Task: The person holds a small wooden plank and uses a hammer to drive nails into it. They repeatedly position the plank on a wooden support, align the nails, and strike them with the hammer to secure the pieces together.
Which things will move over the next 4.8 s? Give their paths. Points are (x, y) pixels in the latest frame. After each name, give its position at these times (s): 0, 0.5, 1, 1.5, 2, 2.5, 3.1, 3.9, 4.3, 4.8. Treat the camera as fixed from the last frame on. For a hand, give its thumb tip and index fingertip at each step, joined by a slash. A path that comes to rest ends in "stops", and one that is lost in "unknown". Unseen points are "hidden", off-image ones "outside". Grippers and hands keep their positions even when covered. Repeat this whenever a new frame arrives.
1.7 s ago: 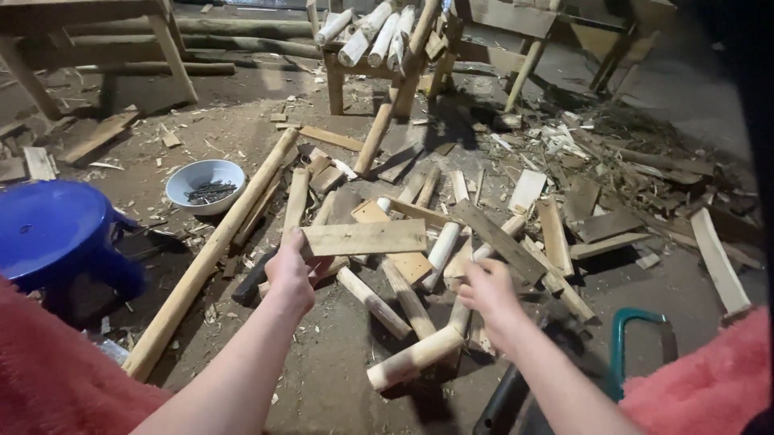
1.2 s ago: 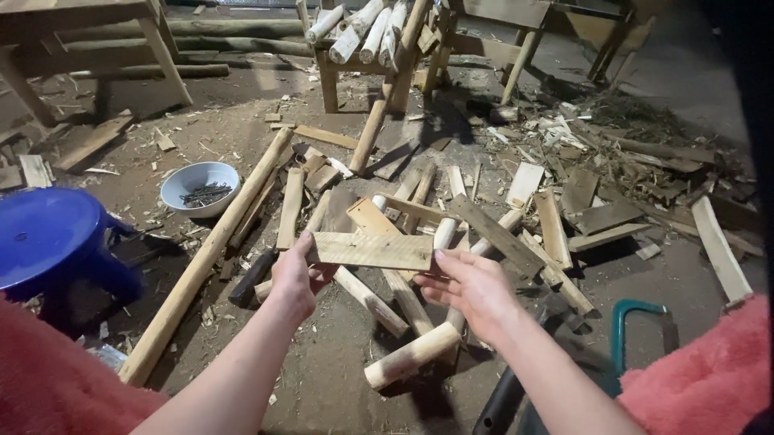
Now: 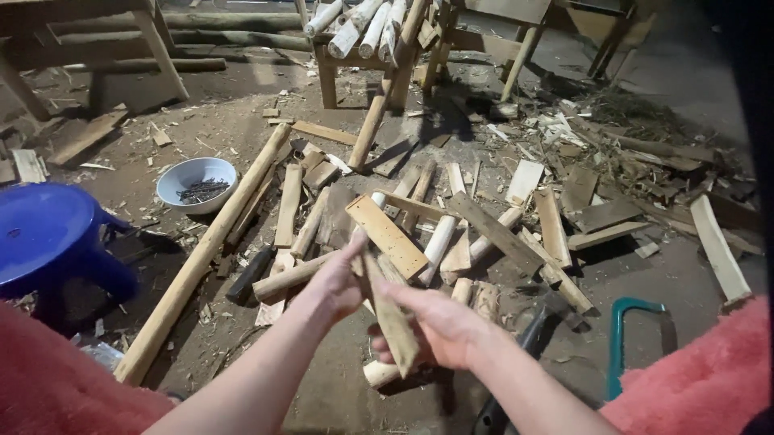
small flat wooden plank: (391, 311) (471, 290) (467, 296) (431, 285) (394, 275) (409, 295) (411, 297) (415, 300) stops
short round wooden log: (399, 362) (399, 362) (399, 362) (378, 350) (344, 310) (348, 314) (348, 317) stops
left hand: (357, 226)/(372, 244) (345, 294)/(353, 299) (399, 336)/(392, 323) (407, 350)/(405, 325) (370, 305)/(358, 284) (378, 315)/(369, 297) (375, 319)/(370, 301) (364, 321)/(364, 291) (373, 318)/(372, 271) (375, 320)/(374, 275)
right hand: (384, 282)/(374, 313) (461, 319)/(458, 317) (454, 324)/(449, 324) (418, 304)/(408, 300) (403, 314)/(414, 274) (437, 325)/(422, 281) (429, 328)/(419, 280) (428, 334)/(420, 282) (429, 336)/(422, 283) (419, 332)/(414, 284)

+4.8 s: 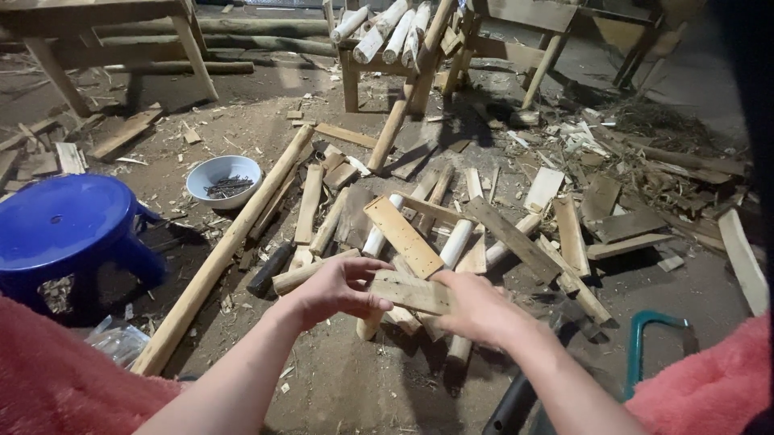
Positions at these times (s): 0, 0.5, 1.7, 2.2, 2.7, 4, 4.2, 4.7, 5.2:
left hand: (395, 312)/(393, 269) (382, 325)/(381, 280) (381, 319)/(383, 286) (378, 319)/(380, 285) (296, 285)/(284, 279) (307, 334)/(294, 329) (302, 329)/(296, 325) (307, 340)/(308, 332) (314, 345)/(288, 334)
right hand: (437, 326)/(432, 280) (403, 318)/(392, 274) (397, 312)/(372, 278) stops

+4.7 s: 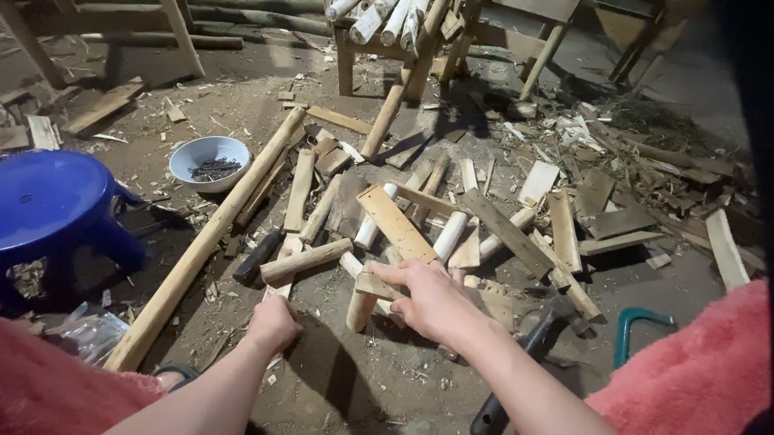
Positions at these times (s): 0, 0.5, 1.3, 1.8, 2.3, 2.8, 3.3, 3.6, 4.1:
small metal nail: hidden hidden hidden (357, 228) (368, 248) (365, 250) (362, 220) (370, 254) (376, 266)
left hand: (296, 328)/(297, 320) (304, 334)/(277, 322) (315, 302)/(315, 300) (357, 235)/(351, 232) (367, 243)/(361, 238) (340, 235)/(354, 236) (365, 225)/(358, 219) (372, 252)/(363, 244) (373, 270)/(378, 261)
right hand: (395, 310)/(371, 268) (394, 307)/(371, 269) (397, 307)/(373, 268) (396, 305)/(372, 268) (397, 304)/(373, 268) (397, 302)/(373, 265) (394, 303)/(375, 262) (395, 304)/(384, 259) (399, 305)/(387, 263)

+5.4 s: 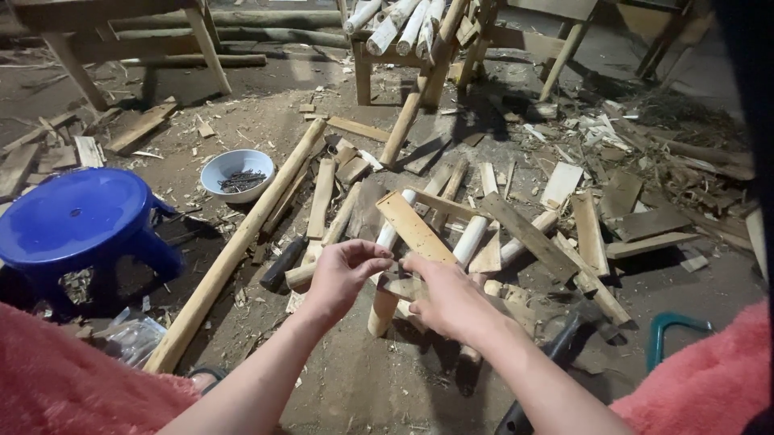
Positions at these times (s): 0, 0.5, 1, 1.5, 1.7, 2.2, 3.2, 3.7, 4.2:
left hand: (392, 266)/(391, 254) (389, 274)/(400, 264) (393, 272)/(402, 267) (384, 272)/(405, 264) (388, 269)/(405, 266) (385, 268)/(398, 264) stops
right hand: (415, 307)/(404, 272) (414, 309)/(405, 275) (412, 310)/(405, 273) (415, 308)/(404, 267) (413, 308)/(402, 265) (415, 306)/(401, 269) (486, 233)/(512, 208) (580, 378)/(584, 392) unknown

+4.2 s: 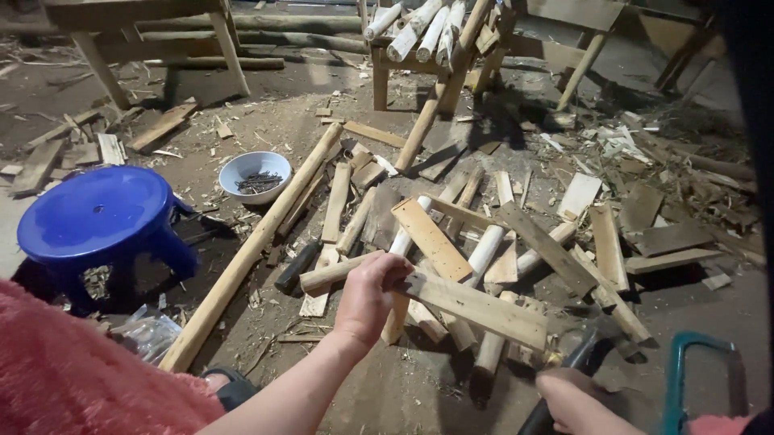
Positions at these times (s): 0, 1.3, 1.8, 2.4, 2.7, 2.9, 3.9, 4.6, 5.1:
claw hammer with black handle: hidden (489, 281) (459, 300) (462, 292) (459, 303) (459, 309) (457, 310) (455, 309) (461, 301)

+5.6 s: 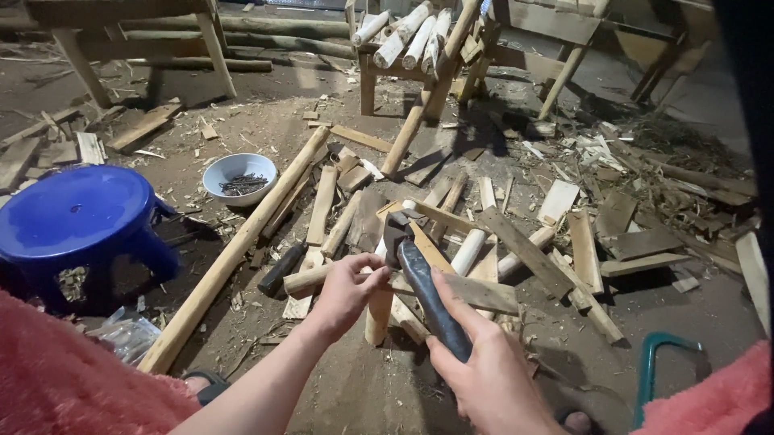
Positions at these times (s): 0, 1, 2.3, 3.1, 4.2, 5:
small flat wooden plank: (449, 290) (448, 285) (445, 285) (439, 282) stops
claw hammer with black handle: (440, 314) (440, 308) (440, 305) (442, 311) (452, 324) (518, 360)
right hand: (436, 352)/(437, 277) (431, 344)/(436, 263) (430, 344)/(432, 265) (430, 342)/(436, 263) (436, 335)/(444, 292) (504, 344)/(527, 331)

